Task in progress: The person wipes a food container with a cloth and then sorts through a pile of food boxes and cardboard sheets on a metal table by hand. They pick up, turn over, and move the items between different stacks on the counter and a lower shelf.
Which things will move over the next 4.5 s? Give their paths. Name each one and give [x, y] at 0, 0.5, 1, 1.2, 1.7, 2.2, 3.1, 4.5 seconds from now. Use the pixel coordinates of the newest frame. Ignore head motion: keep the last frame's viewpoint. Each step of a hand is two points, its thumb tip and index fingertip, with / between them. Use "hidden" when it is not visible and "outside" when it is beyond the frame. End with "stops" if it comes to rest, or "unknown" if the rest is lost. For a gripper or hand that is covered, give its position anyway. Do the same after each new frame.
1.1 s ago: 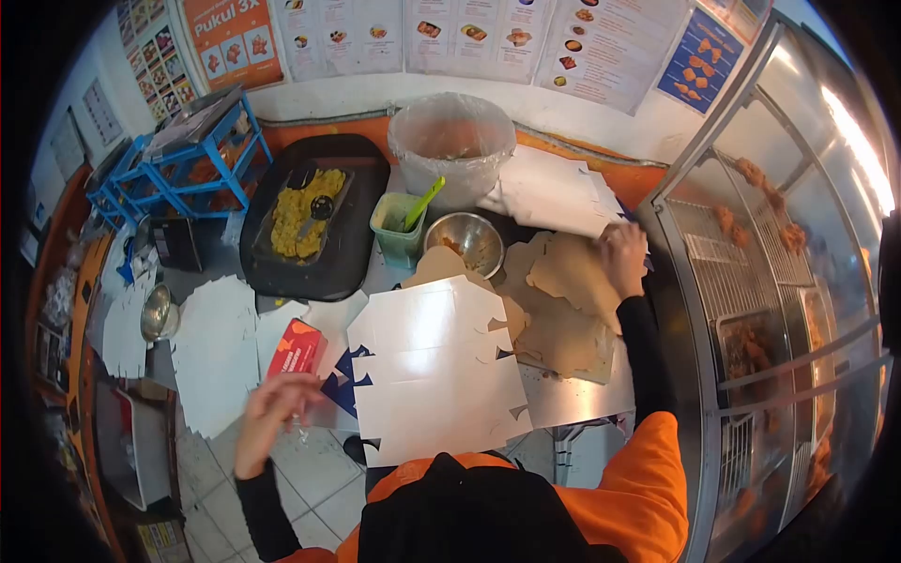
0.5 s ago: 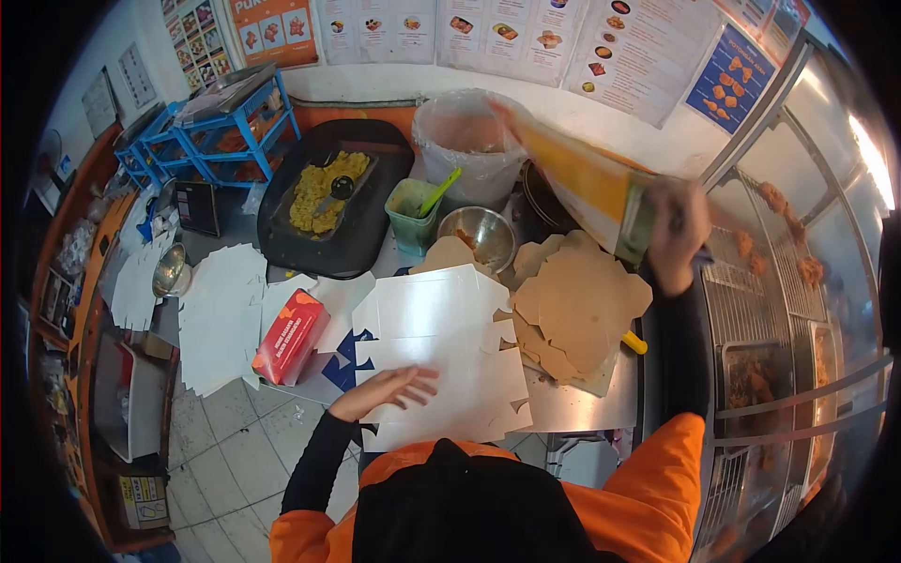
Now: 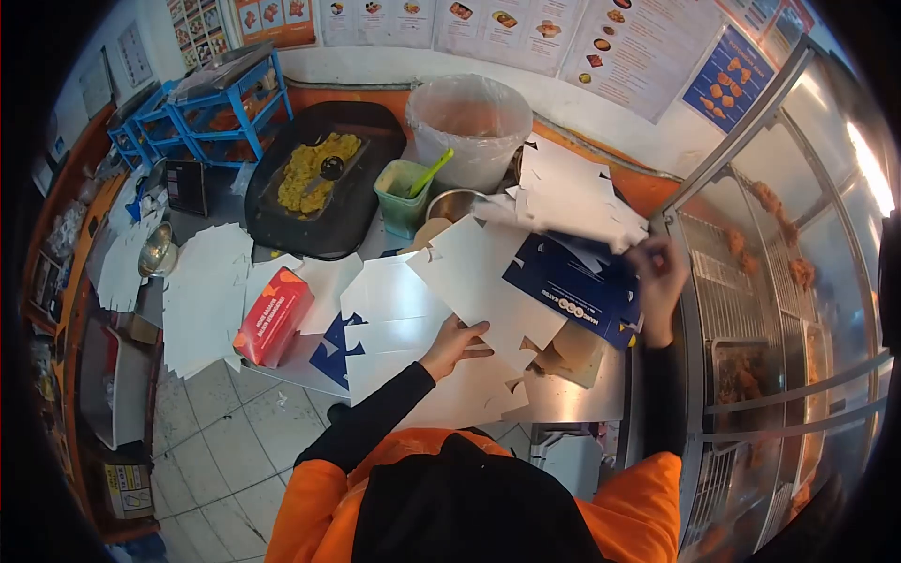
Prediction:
white box blank with yellow printed side: [560, 228] [513, 248] [462, 285] [605, 195] [525, 206] [437, 221] [487, 350] [462, 344]
white box blank with yellow and orange print: [486, 279] [486, 286] [486, 294] [486, 297] [589, 226] hidden hidden hidden
stack of large white box blanks: [127, 258] [127, 258] [127, 258] [127, 258] [127, 258] [127, 258] [137, 266] [105, 234]
left hand: [490, 322]/[484, 315] [389, 337]/[435, 280] [403, 319]/[423, 287] [442, 294]/[437, 296] [601, 301]/[585, 242] [293, 285]/[293, 238] [132, 291]/[132, 299] [101, 318]/[97, 308]
right hand: [632, 251]/[642, 247] [500, 393]/[496, 383] [512, 348]/[494, 331] [597, 298]/[591, 271] [615, 272]/[623, 261] [428, 355]/[391, 346] [207, 308]/[205, 267] [123, 261]/[150, 218]

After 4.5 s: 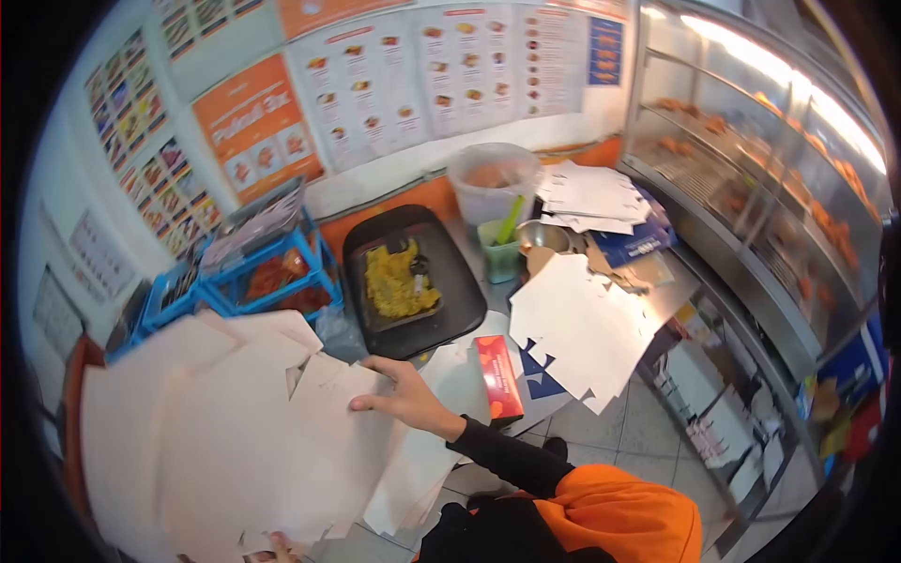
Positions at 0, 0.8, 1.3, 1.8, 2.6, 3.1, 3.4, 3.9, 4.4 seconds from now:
dark blue flat box blank: [633, 236] [633, 236] [633, 236] [607, 189] [601, 244] stops
bunch of white box blanks with red and navy print: [591, 194] [591, 194] [591, 194] [588, 174] [574, 177] [595, 146] [605, 159] [603, 194] [603, 199]
stack of large white box blanks: [232, 436] [288, 384] hidden hidden [559, 344] [530, 361] [542, 364] stops
right hand: [352, 413]/[352, 353] [407, 400]/[408, 352] [668, 236]/[684, 250] [620, 180]/[629, 168] [616, 174]/[610, 170] [643, 133]/[633, 122] [655, 154]/[648, 143] [666, 204]/[653, 199] [571, 190]/[574, 187]

